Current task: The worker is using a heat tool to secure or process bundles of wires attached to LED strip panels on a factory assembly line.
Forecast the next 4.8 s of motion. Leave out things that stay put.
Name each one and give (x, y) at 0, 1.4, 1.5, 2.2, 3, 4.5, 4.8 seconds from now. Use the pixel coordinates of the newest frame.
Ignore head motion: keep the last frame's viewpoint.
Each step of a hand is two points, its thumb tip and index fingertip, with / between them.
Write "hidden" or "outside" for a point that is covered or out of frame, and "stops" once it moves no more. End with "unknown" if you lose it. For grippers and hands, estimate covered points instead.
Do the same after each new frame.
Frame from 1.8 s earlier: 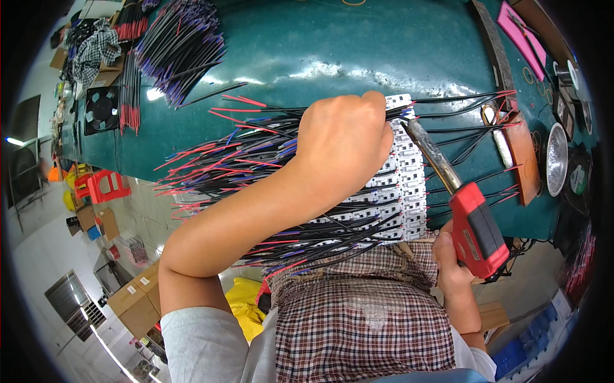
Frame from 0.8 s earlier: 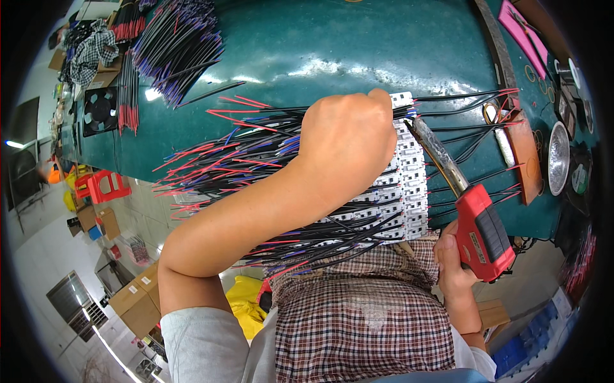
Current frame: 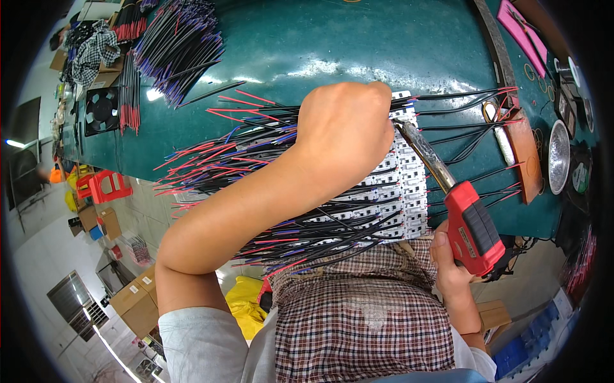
red soldering gun: (462, 202) (481, 204) (482, 204) (484, 209) (456, 205) (468, 213) (477, 212)
small bunch of blue-tipped black wires: (397, 102) (405, 108) (405, 108) (403, 80) (397, 125) (407, 119) (399, 102)
left hand: (380, 117)/(367, 114) (383, 120)/(369, 116) (382, 119)/(369, 115) (394, 94)/(382, 82) (382, 132)/(370, 130) (381, 126)/(371, 123) (382, 122)/(374, 115)
right hand: (435, 235)/(443, 215) (449, 235)/(458, 216) (449, 235)/(458, 217) (453, 239)/(460, 221) (431, 238)/(440, 215) (438, 245)/(446, 227) (445, 241)/(448, 234)

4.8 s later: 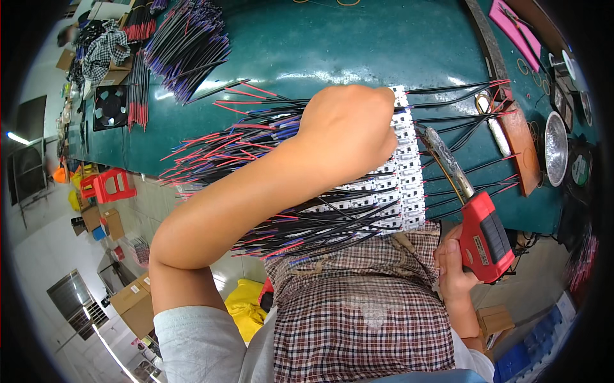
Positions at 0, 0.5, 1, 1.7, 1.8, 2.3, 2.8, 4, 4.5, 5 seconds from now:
red soldering gun: (478, 211) (481, 217) (457, 221) (452, 214) (453, 214) (460, 219) (455, 217) (461, 232) (455, 225) (462, 230)
small bunch of blue-tipped black wires: (397, 101) (404, 85) (390, 132) (396, 133) (397, 132) (395, 129) (400, 133) (391, 144) (396, 145) (400, 142)
left hand: (381, 121)/(373, 115) (396, 96)/(383, 89) (381, 141)/(368, 135) (380, 142)/(368, 137) (380, 141)/(368, 137) (380, 138)/(370, 132) (378, 142)/(369, 136) (383, 153)/(374, 146) stops
right hand: (446, 240)/(449, 234) (447, 245)/(451, 236) (428, 253)/(433, 240) (425, 247)/(430, 235) (426, 248)/(431, 235) (433, 249)/(439, 231) (428, 250)/(431, 237) (431, 264)/(437, 246) stops

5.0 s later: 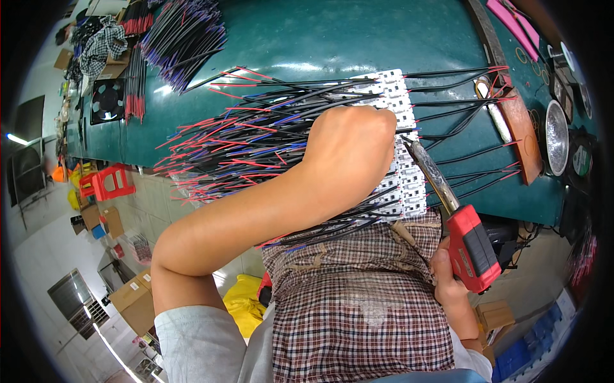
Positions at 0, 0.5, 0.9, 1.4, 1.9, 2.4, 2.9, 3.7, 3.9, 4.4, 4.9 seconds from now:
red soldering gun: (464, 222) (458, 221) (459, 221) (459, 222) (457, 221) (463, 224) (477, 234) (455, 227) (453, 228) (462, 231) (456, 229)
left hand: (386, 140)/(374, 138) (381, 136)/(372, 132) (382, 131)/(372, 127) (385, 132)/(372, 129) (386, 137)/(370, 136) (387, 138)/(372, 134) (394, 134)/(389, 130) (386, 155)/(375, 155) (388, 155)/(377, 154) stops
right hand: (432, 254)/(437, 239) (430, 253)/(434, 239) (434, 251)/(439, 238) (436, 252)/(440, 242) (431, 252)/(436, 240) (433, 257)/(439, 238) (446, 259)/(455, 241) (429, 258)/(434, 248) (429, 258)/(435, 247) (434, 261)/(439, 250) (430, 258)/(438, 244)

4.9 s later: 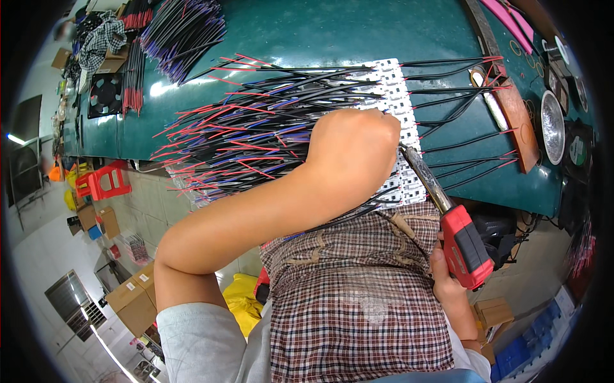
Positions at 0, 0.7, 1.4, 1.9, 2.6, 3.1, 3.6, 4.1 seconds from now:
red soldering gun: (456, 222) (474, 227) (484, 213) (480, 207) (479, 198) (483, 206) (480, 230) (467, 229)
thick bunch of blue-tipped black wires: hidden hidden hidden (188, 51) (155, 76) (109, 75) (389, 158) (385, 171)
left hand: (387, 143)/(378, 141) (388, 148)/(381, 149) (208, 64)/(208, 41) (215, 57)/(209, 46) (143, 60)/(141, 54) (115, 59)/(123, 55) (372, 164)/(360, 148) (385, 177)/(376, 168)
right hand: (430, 252)/(437, 237) (443, 252)/(448, 238) (458, 240)/(463, 229) (454, 237)/(459, 226) (454, 229)/(459, 217) (454, 236)/(462, 225) (449, 254)/(456, 240) (437, 258)/(445, 241)

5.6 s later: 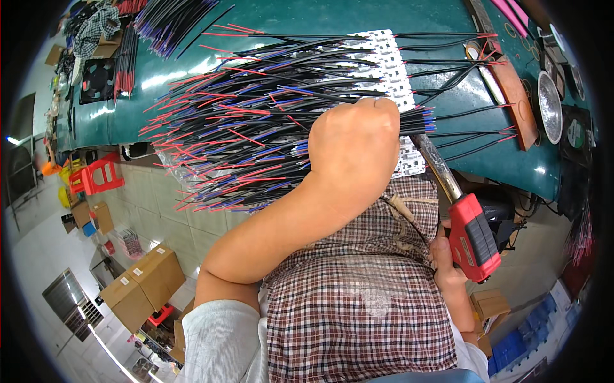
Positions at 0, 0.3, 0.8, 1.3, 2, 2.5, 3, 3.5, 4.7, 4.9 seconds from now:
red soldering gun: (465, 212) (462, 209) (459, 210) (471, 217) (475, 226) (459, 218) (454, 215) (457, 221) (473, 227) (476, 227)
thick bunch of blue-tipped black wires: (405, 123) (401, 118) (405, 117) (404, 118) (398, 116) (393, 135) (402, 136) (402, 131) (407, 138) (399, 118)
left hand: (383, 134)/(375, 129) (382, 127)/(371, 123) (385, 127)/(373, 122) (382, 129)/(371, 124) (388, 127)/(384, 110) (385, 148)/(376, 132) (388, 148)/(377, 137) (385, 141)/(375, 133) (387, 148)/(376, 138) (395, 132)/(382, 123)
right hand: (432, 243)/(438, 226) (431, 242)/(437, 225) (428, 241)/(432, 227) (442, 244)/(445, 231) (447, 250)/(448, 245) (427, 249)/(433, 235) (426, 247)/(430, 235) (426, 251)/(432, 237) (443, 252)/(443, 249) (445, 252)/(445, 252)

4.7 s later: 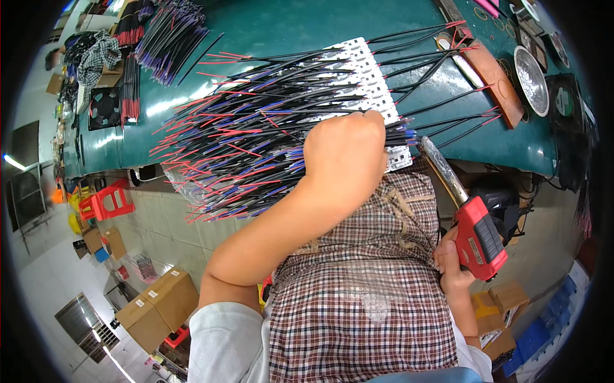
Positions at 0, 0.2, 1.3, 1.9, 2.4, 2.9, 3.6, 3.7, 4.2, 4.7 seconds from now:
red soldering gun: (472, 214) (475, 213) (457, 217) (464, 224) (454, 221) (463, 226) (453, 221) (449, 220) (446, 224) (464, 227)
thick bunch of blue-tipped black wires: (391, 135) (381, 118) (380, 154) (389, 149) (385, 143) (393, 145) (387, 143) stops
left hand: (374, 148)/(363, 139) (379, 131)/(366, 124) (376, 158)/(368, 144) (380, 160)/(369, 146) (378, 152)/(366, 146) (376, 155)/(366, 148) (377, 151)/(365, 144) (377, 151)/(365, 145) (376, 154)/(366, 142) (374, 155)/(365, 142)
right hand: (444, 242)/(444, 239) (446, 242)/(447, 241) (430, 251)/(435, 237) (435, 255)/(440, 239) (428, 255)/(433, 240) (431, 257)/(435, 243) (428, 254)/(432, 239) (426, 252)/(431, 239) (427, 251)/(432, 240) (434, 255)/(437, 247)

